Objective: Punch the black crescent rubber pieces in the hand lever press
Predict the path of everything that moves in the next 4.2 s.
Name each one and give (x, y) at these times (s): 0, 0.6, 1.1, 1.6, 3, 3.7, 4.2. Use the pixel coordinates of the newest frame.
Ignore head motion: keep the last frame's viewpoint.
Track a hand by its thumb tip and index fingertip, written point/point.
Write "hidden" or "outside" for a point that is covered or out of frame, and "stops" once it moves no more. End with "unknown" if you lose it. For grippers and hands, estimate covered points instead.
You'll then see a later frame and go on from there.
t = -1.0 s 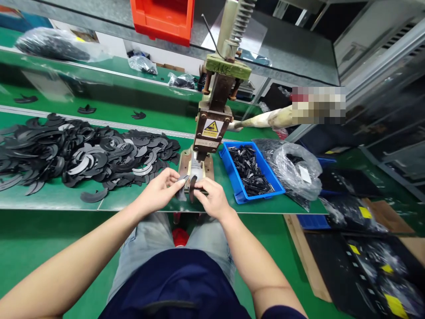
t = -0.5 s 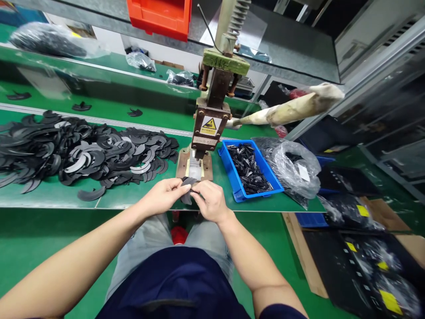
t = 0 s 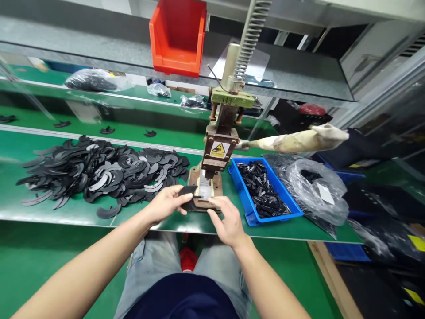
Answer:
black crescent rubber piece: (189, 192) (188, 141) (186, 146) stops
small black plastic strip: hidden hidden hidden (270, 192) (266, 204) (267, 219) (244, 222)
left hand: (193, 195)/(193, 196) (185, 144)/(186, 141) (198, 245)/(202, 247) (201, 262)/(205, 265) (260, 205)/(265, 201) (260, 225)/(268, 216) (238, 229)/(245, 223)
right hand: (212, 213)/(209, 202) (259, 210)/(256, 203) (256, 204)/(255, 199) (266, 193)/(265, 189) (274, 206)/(272, 203) (276, 228)/(279, 225) (251, 227)/(253, 224)

